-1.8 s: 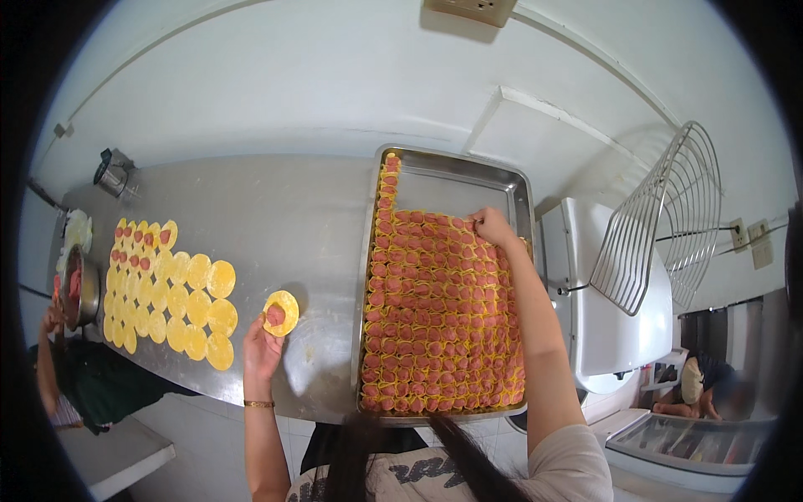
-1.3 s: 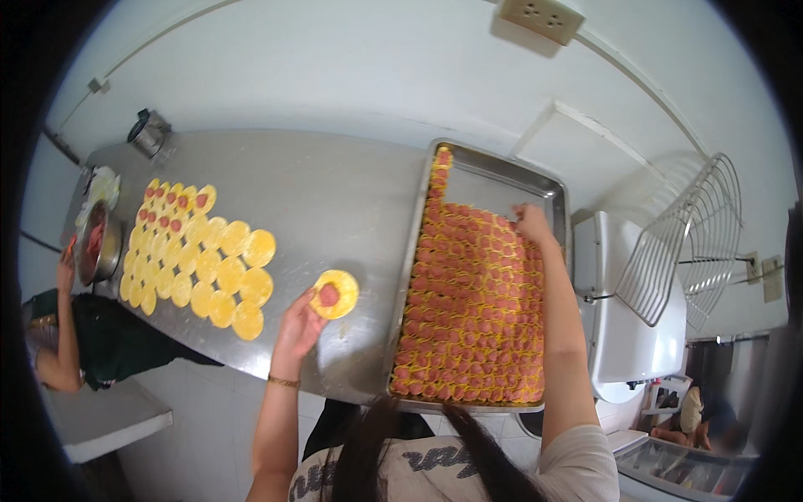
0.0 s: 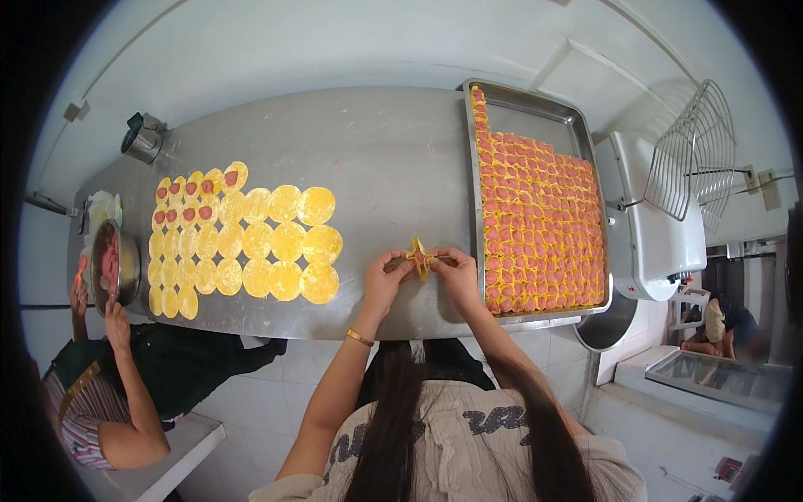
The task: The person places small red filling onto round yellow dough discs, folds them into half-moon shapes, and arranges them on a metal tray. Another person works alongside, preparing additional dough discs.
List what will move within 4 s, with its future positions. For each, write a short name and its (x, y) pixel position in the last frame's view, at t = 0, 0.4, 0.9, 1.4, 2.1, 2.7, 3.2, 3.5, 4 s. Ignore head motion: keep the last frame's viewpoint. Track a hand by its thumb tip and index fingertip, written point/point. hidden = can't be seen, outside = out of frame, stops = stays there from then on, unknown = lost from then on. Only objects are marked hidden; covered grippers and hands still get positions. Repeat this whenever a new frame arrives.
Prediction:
yellow dough disc with red filling: (418, 259) (421, 251) (423, 271) (427, 279) (429, 277) (430, 276) (433, 272) (433, 272) (420, 274)
left hand: (409, 261)/(410, 254) (409, 258)/(406, 249) (418, 282)/(413, 274) (430, 288)/(421, 275) (429, 286)/(419, 271) (426, 286)/(421, 272) (427, 286)/(423, 268) (430, 284)/(422, 269) (425, 280)/(417, 270)
right hand: (431, 261)/(428, 253) (432, 261)/(434, 250) (436, 276)/(431, 254) (441, 280)/(437, 271) (443, 278)/(435, 265) (442, 279)/(432, 263) (446, 275)/(441, 258) (444, 276)/(437, 260) (437, 278)/(427, 268)

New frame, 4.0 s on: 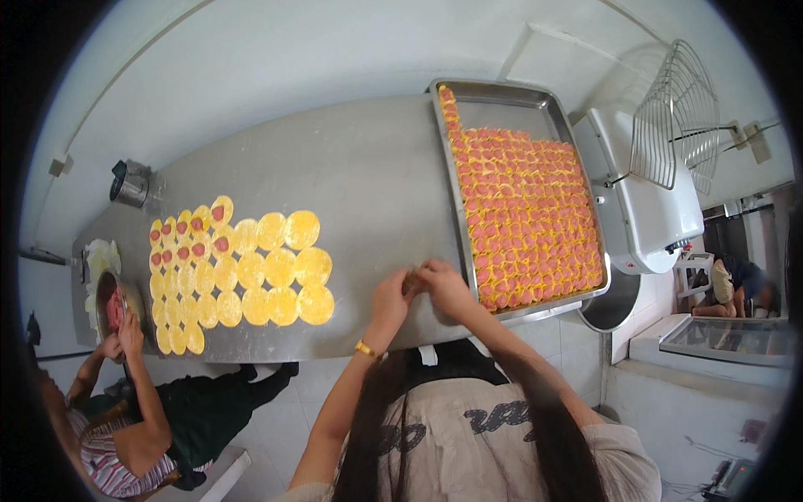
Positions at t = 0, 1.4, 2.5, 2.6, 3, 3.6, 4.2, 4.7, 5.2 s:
yellow dough disc with red filling: (413, 281) (524, 141) hidden hidden hidden hidden hidden hidden hidden
yellow dough disc with red filling: (183, 226) (183, 226) (183, 226) (183, 226) (183, 226) (183, 224) (252, 194) (389, 283) (396, 287)
yellow dough disc with red filling: (221, 211) (221, 211) (221, 211) (221, 211) (221, 211) (268, 197) (419, 239) stops
yellow dough disc with red filling: (198, 221) (198, 221) (198, 221) (198, 221) (198, 221) (242, 186) (406, 202) stops
left hand: (418, 287)/(409, 278) (402, 326)/(396, 319) (197, 245)/(197, 244) (185, 242)/(185, 241) (191, 241)/(184, 245) (190, 234)/(187, 239) (245, 205)/(253, 195) (372, 277)/(375, 272) (382, 294)/(382, 280)
right hand: (430, 283)/(418, 275) (532, 142)/(517, 135) (488, 126)/(475, 113) (419, 133)/(403, 122) (239, 194)/(222, 197) (283, 189)/(268, 185) (430, 237)/(424, 217) (407, 278)/(404, 278) (409, 289)/(407, 278)

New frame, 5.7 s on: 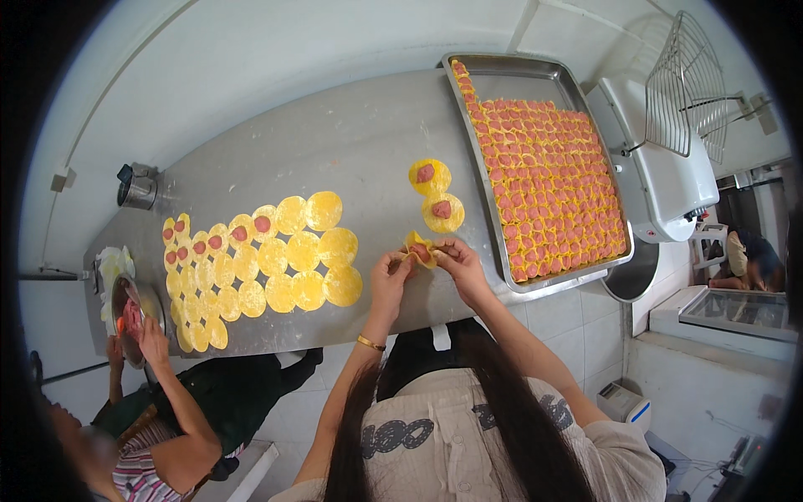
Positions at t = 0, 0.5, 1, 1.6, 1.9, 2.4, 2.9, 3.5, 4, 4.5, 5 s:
yellow dough disc with red filling: (422, 251) (422, 254) (425, 268) (435, 268) (437, 266) (437, 266) (433, 268) (438, 257) (540, 158) (547, 105) (551, 106)
left hand: (410, 259)/(409, 257) (416, 266)/(411, 258) (424, 278)/(418, 265) (438, 281)/(424, 269) (437, 278)/(426, 267) (436, 277)/(426, 267) (437, 278)/(431, 264) (423, 251)/(433, 249) (392, 239)/(400, 238) (389, 255)/(388, 256) (398, 250)/(396, 254)
right hand: (434, 257)/(432, 249) (435, 262)/(434, 247) (440, 270)/(430, 253) (450, 271)/(441, 257) (449, 270)/(441, 256) (448, 271)/(439, 257) (446, 272)/(441, 263) (443, 267)/(434, 246) (534, 170)/(529, 153) (543, 109)/(536, 99) (556, 113)/(538, 105)

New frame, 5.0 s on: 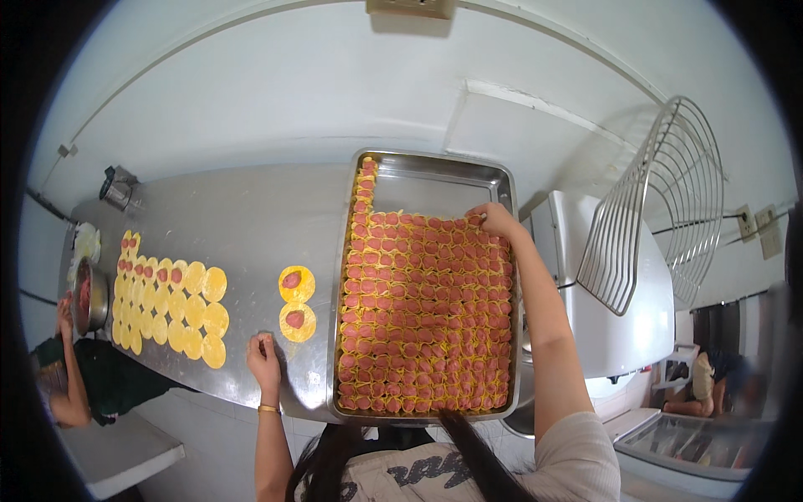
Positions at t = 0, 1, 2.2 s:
left hand: (267, 337)/(268, 339) (276, 339)/(273, 342) (288, 335)/(280, 333)
right hand: (485, 227)/(468, 215) (393, 210)/(383, 200) (402, 198)/(391, 187)

